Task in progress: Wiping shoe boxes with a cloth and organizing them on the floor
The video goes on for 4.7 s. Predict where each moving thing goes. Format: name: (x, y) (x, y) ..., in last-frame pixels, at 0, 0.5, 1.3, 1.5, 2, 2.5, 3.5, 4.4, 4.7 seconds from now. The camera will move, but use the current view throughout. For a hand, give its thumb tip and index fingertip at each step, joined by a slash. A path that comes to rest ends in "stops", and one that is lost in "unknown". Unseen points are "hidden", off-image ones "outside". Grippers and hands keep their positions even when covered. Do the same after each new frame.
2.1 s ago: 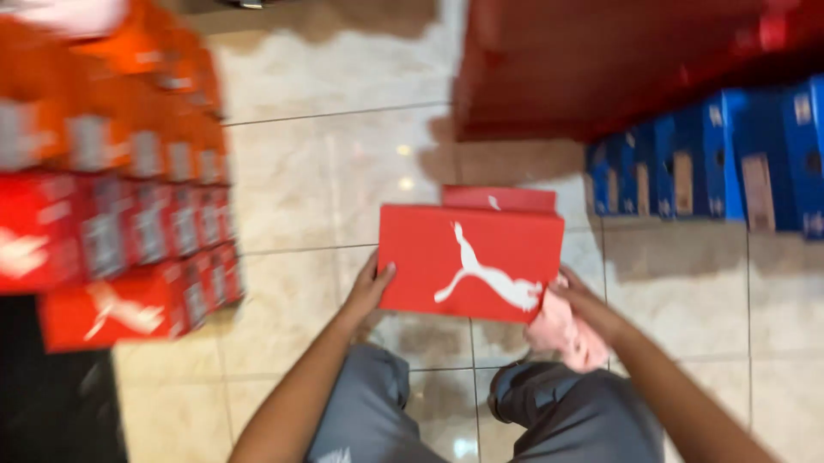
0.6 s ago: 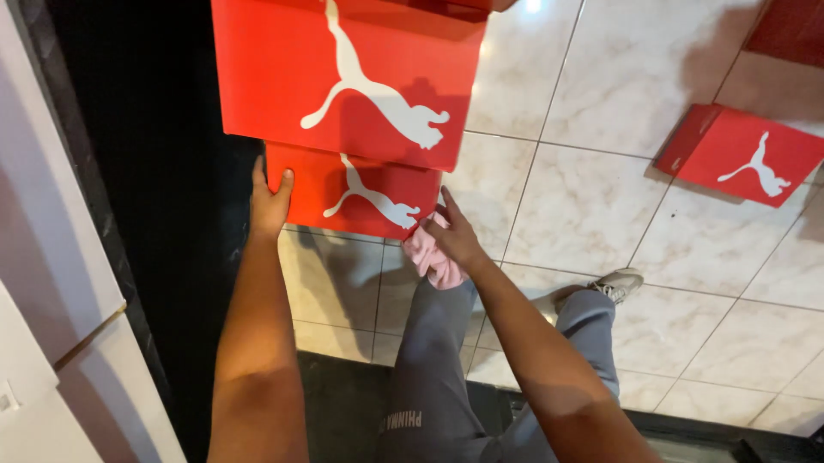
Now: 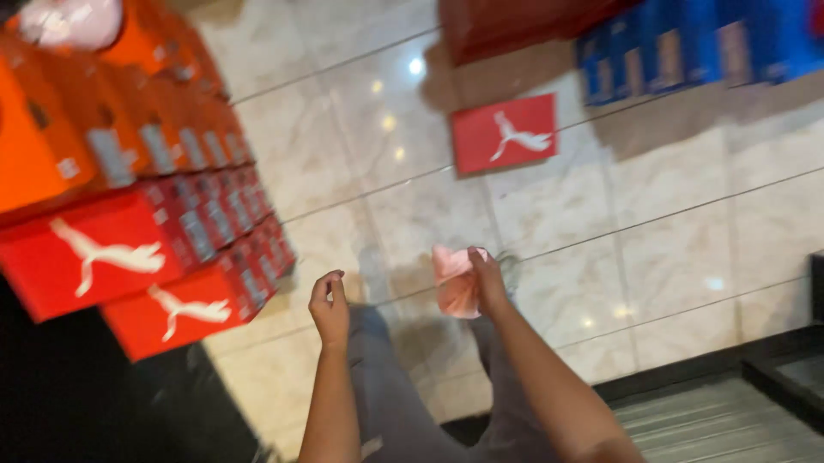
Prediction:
red Puma shoe box: (505, 134) (505, 134) (505, 134) (505, 134) (505, 134) (516, 148) (515, 133) (514, 145) (514, 145)
pink cloth: (457, 280) (537, 145) (498, 123) (487, 134) (508, 131) (536, 106) (494, 169) (472, 152) (466, 160)
left hand: (335, 278)/(341, 274) (479, 172)/(474, 165) (472, 145)/(461, 140) (474, 148)/(460, 140) (471, 144)/(457, 137) (471, 140)/(459, 133) (471, 130)/(458, 126) (462, 135)/(456, 129) (464, 142)/(462, 138)
right hand: (469, 247)/(466, 247) (534, 163)/(533, 155) (470, 126)/(472, 124) (478, 140)/(472, 121) (492, 141)/(493, 117) (542, 113)/(554, 100) (510, 150)/(491, 152) (512, 162)/(514, 123) (509, 168)/(512, 126)

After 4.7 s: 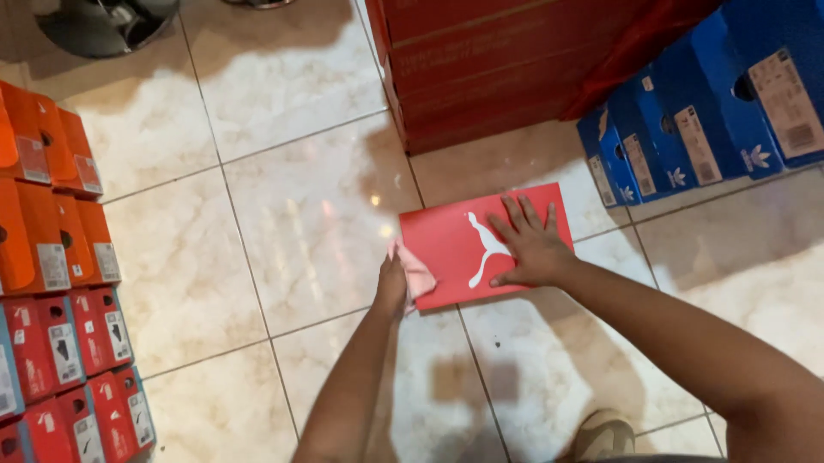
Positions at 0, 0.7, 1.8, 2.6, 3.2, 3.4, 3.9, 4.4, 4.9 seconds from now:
red Puma shoe box: (484, 246) (489, 242) (487, 286) (499, 299) (500, 297) (500, 286) (486, 255) (482, 241) outside
pink cloth: (413, 274) (369, 245) (477, 303) (510, 353) (542, 338) (580, 233) (620, 312) (581, 305) outside
left hand: (404, 242)/(407, 239) (348, 212)/(353, 207) (395, 312)/(421, 329) (409, 314)/(428, 323) (400, 308)/(413, 311) (407, 300)/(425, 304) (401, 251)/(402, 252) (415, 244)/(400, 234) outside/(125, 432)
right hand: (491, 288)/(489, 220) (487, 241)/(489, 187) (482, 316)/(475, 290) (508, 344)/(496, 336) (526, 328)/(516, 324) (566, 268)/(572, 279) (563, 283)/(565, 275) (536, 269)/(548, 263) outside

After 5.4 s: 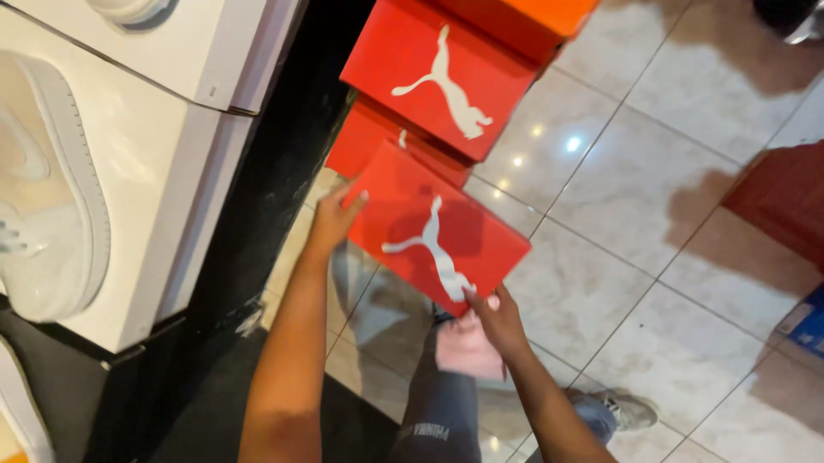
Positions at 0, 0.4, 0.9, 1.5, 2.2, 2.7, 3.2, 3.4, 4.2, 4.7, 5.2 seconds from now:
red Puma shoe box: (435, 229) (417, 187) (382, 220) hidden hidden hidden hidden hidden hidden hidden hidden
pink cloth: (470, 347) (446, 290) (579, 417) outside outside outside hidden hidden hidden hidden outside
left hand: (371, 198)/(366, 184) (357, 171)/(352, 161) (500, 321)/(511, 301) outside outside outside outside outside outside outside outside
right hand: (462, 296)/(478, 282) (443, 236)/(469, 232) (644, 395)/(623, 370) outside outside outside unknown

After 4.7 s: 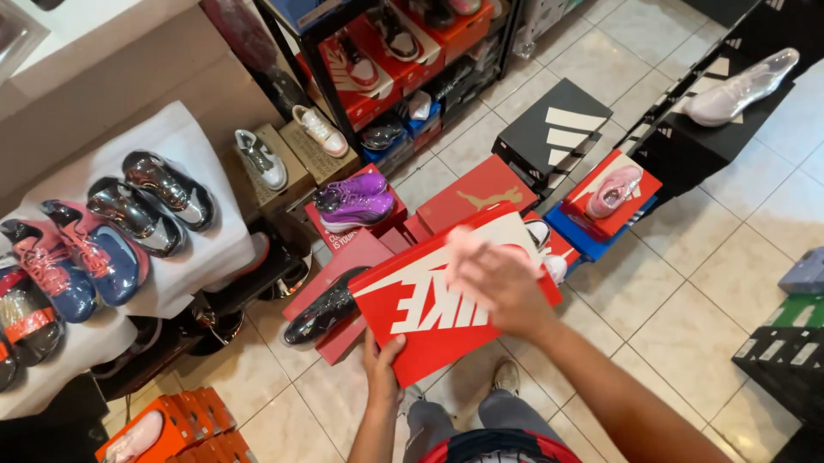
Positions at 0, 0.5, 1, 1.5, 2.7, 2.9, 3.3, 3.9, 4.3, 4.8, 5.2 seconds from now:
red Nike shoe box: (453, 296) (455, 287) (479, 264) (469, 272) (511, 291) (504, 293) (507, 267) (485, 229) (464, 136) (448, 107) (466, 119)
pink cloth: (474, 257) (562, 275) (486, 354) (483, 268) (411, 258) (395, 259) (404, 314) (404, 262) (404, 174) (403, 150) (402, 135)
left hand: (400, 341)/(385, 311) (400, 331)/(388, 308) (432, 314)/(402, 289) (423, 302)/(382, 287) (442, 290)/(431, 260) (413, 269)/(398, 246) (414, 330)/(404, 309) (417, 244)/(395, 240) (415, 159)/(394, 160) (406, 140)/(394, 144) (399, 136)/(387, 128)
right hand: (480, 285)/(454, 275) (560, 281)/(561, 259) (484, 339)/(490, 331) (472, 311)/(479, 280) (595, 305)/(586, 284) (588, 308)/(576, 292) (591, 284)/(576, 267) (550, 224)/(543, 208) (517, 126)/(514, 119) (487, 99)/(487, 94) (550, 79)/(530, 90)

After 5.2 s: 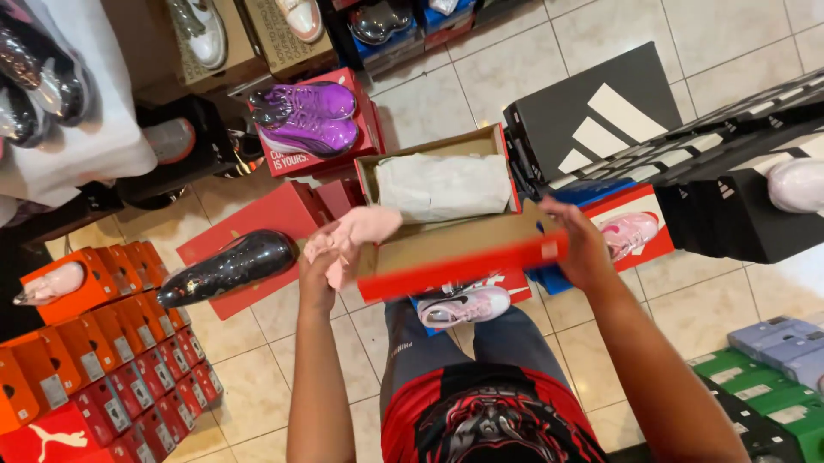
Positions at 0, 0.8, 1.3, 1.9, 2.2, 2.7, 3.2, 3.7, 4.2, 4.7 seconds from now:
red Nike shoe box: (451, 212) (454, 217) (462, 223) (441, 187) (433, 200) (442, 233) (433, 289) (386, 361) outside (145, 462)
pink cloth: (352, 240) (508, 266) (479, 272) (317, 247) (373, 258) (345, 292) (335, 355) outside outside outside
left hand: (344, 248)/(336, 218) (506, 283)/(531, 251) (466, 292)/(489, 270) (305, 218)/(315, 235) (385, 231)/(359, 219) (366, 256)/(358, 240) (342, 306)/(348, 280) (284, 448)/(280, 423) outside outside
right hand: (572, 211)/(545, 202) (545, 258)/(544, 229) (547, 259)/(547, 229) (541, 192)/(539, 172) (492, 195)/(504, 187) (503, 234)/(514, 225) (508, 306)/(517, 277) (445, 383)/(444, 347) outside/(265, 460) (180, 457)/(205, 423)

